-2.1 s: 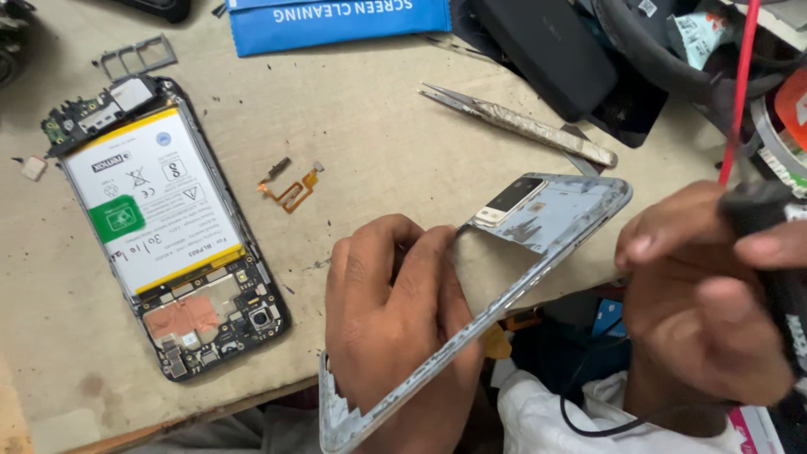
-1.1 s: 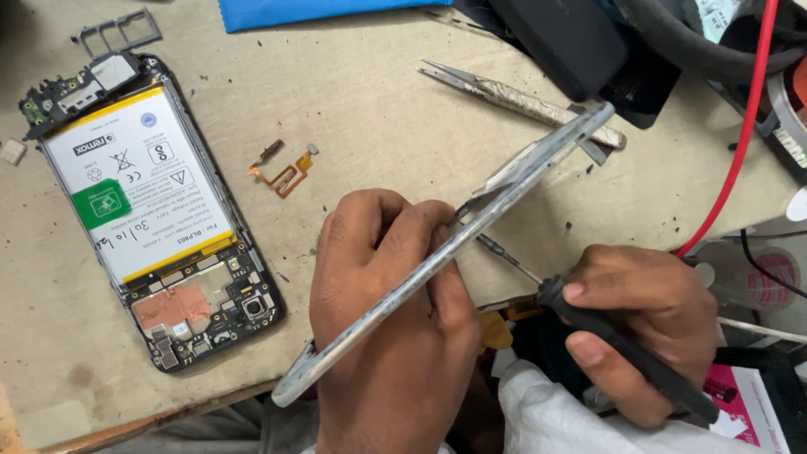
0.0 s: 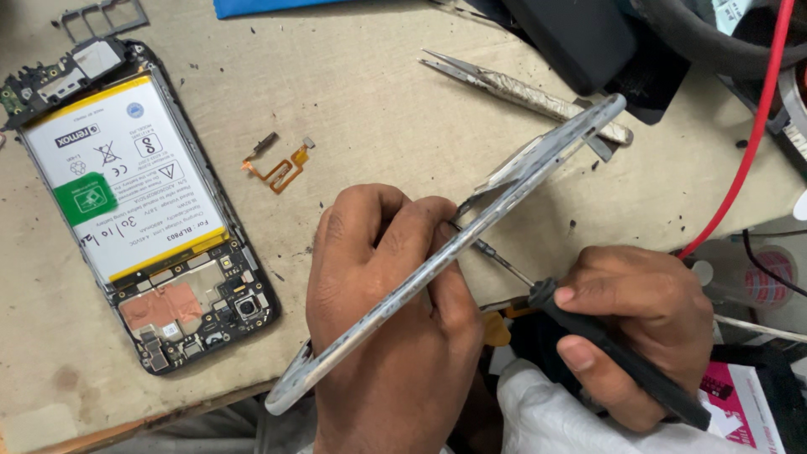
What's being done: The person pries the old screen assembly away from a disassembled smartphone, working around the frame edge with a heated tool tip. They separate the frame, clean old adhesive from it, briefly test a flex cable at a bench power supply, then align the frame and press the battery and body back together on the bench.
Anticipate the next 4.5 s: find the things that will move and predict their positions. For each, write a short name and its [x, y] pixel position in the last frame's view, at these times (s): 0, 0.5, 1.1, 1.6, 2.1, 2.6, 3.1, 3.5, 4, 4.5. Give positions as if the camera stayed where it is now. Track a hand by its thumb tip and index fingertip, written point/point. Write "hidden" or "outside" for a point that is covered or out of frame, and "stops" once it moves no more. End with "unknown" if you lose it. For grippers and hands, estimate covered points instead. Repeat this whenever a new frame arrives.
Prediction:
silver-blue phone frame: [448, 251] [449, 250] [449, 251] [451, 245] [444, 240] [441, 239] [447, 246] [443, 240] [436, 233] [437, 231]
right hand: [567, 334]/[582, 287] [569, 333]/[585, 288] [576, 330]/[592, 280] [573, 328]/[592, 280] [573, 328]/[593, 278] [575, 333]/[592, 281] [574, 336]/[593, 287] [575, 326]/[597, 274] [573, 326]/[594, 274] [571, 325]/[589, 278]

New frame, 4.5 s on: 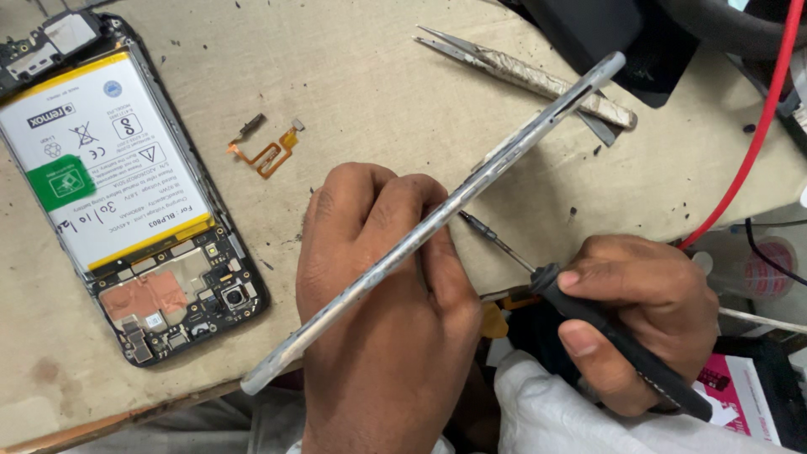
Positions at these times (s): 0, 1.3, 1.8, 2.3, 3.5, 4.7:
silver-blue phone frame: [434, 221] [433, 218] [429, 212] [426, 202] hidden [392, 233]
black soldering iron: [581, 309] [579, 311] [577, 311] [620, 297] outside [602, 151]
left hand: [429, 229]/[434, 205] [428, 228]/[432, 204] [428, 223]/[431, 207] [427, 223]/[429, 208] [504, 108]/[483, 90] [280, 244]/[322, 213]
right hand: [570, 317]/[590, 269] [566, 319]/[592, 269] [565, 325]/[589, 273] [620, 305]/[644, 255] outside [535, 197]/[553, 145]

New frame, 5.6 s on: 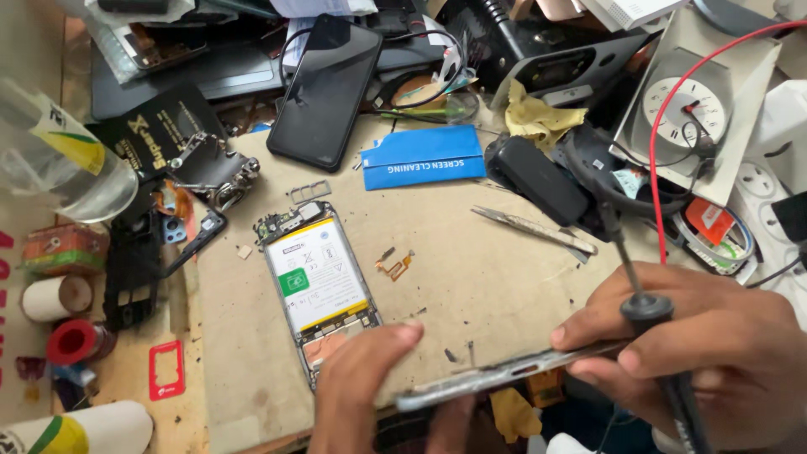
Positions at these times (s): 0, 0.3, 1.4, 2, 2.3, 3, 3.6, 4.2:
silver-blue phone frame: [517, 371] [521, 400] [494, 343] [506, 331] [507, 335] [497, 328] [502, 343] [506, 351]
black soldering iron: [656, 334] [645, 367] [527, 258] [616, 290] [589, 280] [561, 308] [568, 329] [575, 331]
left hand: [467, 383]/[415, 338] [520, 420]/[484, 391] [444, 331]/[440, 316] [434, 353]/[431, 334] [436, 356]/[436, 342] [481, 351]/[470, 334] [498, 358]/[477, 343] [504, 362]/[486, 347]
right hand: [584, 364]/[633, 336] [578, 395]/[627, 389] [495, 287]/[490, 244] [649, 326]/[620, 276] [590, 312]/[583, 279] [526, 329]/[538, 290] [534, 339]/[549, 304] [544, 345]/[561, 312]

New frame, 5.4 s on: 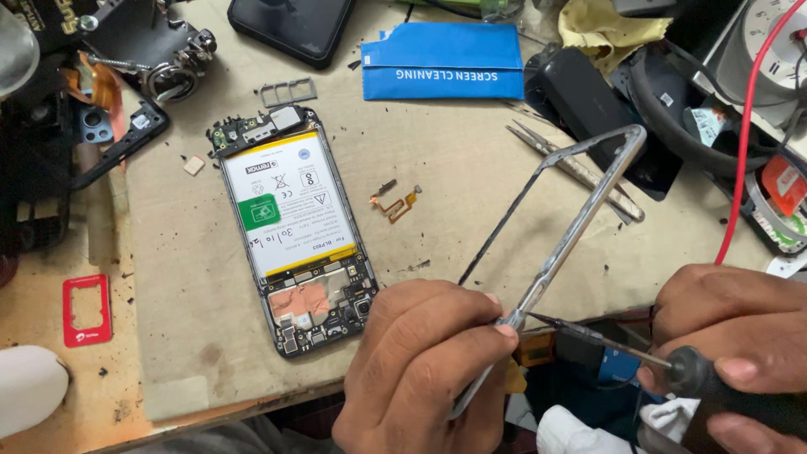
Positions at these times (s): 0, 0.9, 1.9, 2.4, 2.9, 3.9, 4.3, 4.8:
black soldering iron: [700, 376] [707, 378] [709, 382] [703, 384] [693, 386] [723, 390] [729, 391] [774, 339]
left hand: [526, 332]/[498, 330] [535, 336]/[504, 339] [539, 343]/[510, 345] [541, 342]/[510, 344] [536, 367]/[522, 349] [534, 368]/[527, 349] stops
right hand: [703, 403]/[683, 361] [712, 410]/[701, 363] [710, 409]/[687, 366] [705, 416]/[684, 377] [693, 419]/[709, 374] [736, 424]/[737, 373] [741, 428]/[737, 376] [743, 369]/[603, 294]

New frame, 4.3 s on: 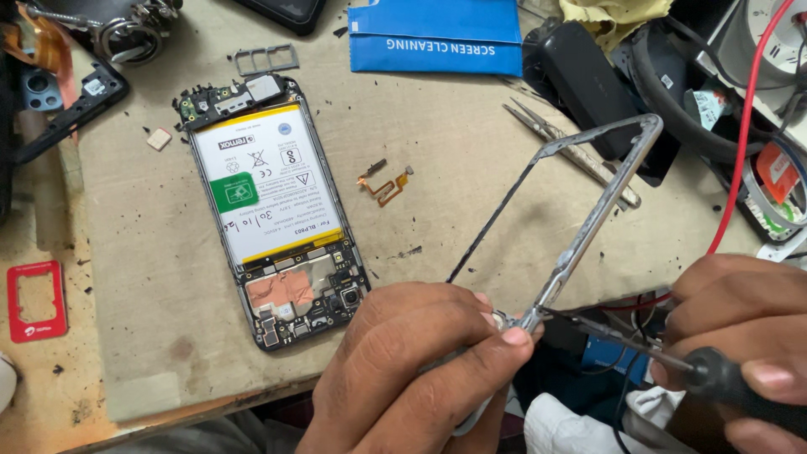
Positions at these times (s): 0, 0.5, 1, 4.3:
silver-blue phone frame: [545, 256] [542, 255] [547, 253] [515, 168]
black soldering iron: [714, 376] [771, 326] [786, 315] outside
left hand: [532, 354]/[524, 338] [533, 359]/[526, 342] [538, 359]/[526, 342] [402, 252]/[387, 233]
right hand: [723, 412]/[723, 361] [741, 357]/[597, 281] [793, 349]/[633, 272] outside

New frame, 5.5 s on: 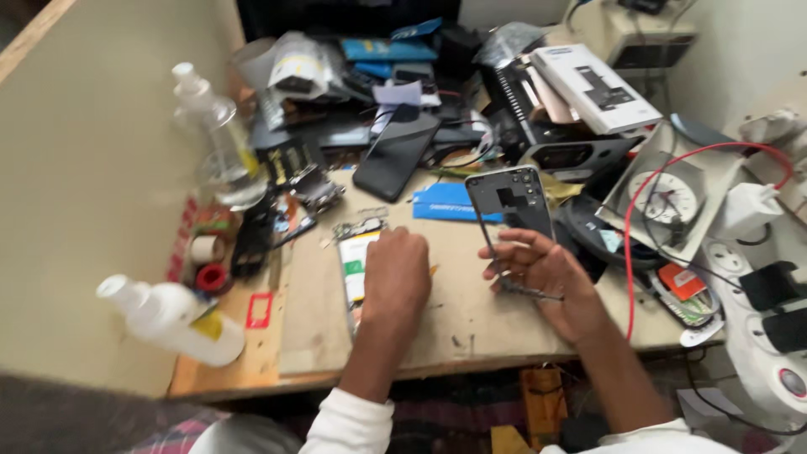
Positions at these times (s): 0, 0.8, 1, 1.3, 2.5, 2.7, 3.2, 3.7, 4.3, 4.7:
silver-blue phone frame: [514, 230] [485, 210] [480, 222] [479, 237] [455, 266] [456, 267] [462, 263] [460, 255] [457, 251] [459, 249]
orange flex cable: [432, 270] [471, 256] [477, 256] [477, 261] [466, 280] [465, 280] [459, 276] [454, 291] [448, 307] [439, 299]
left hand: [411, 262]/[413, 263] [462, 258]/[458, 250] [472, 264]/[463, 244] [472, 270]/[449, 238] [462, 286]/[446, 258] [461, 284]/[452, 262] [455, 285]/[447, 276] [439, 293]/[439, 279] [442, 291]/[442, 279] [431, 282]/[435, 265]
right hand: [566, 244]/[502, 234] [507, 248]/[500, 221] [506, 258]/[497, 229] [500, 272]/[496, 238] [496, 293]/[474, 268] [500, 291]/[475, 268] [500, 288]/[477, 265] [500, 287]/[476, 264] [495, 286]/[475, 261] [487, 288]/[479, 255]

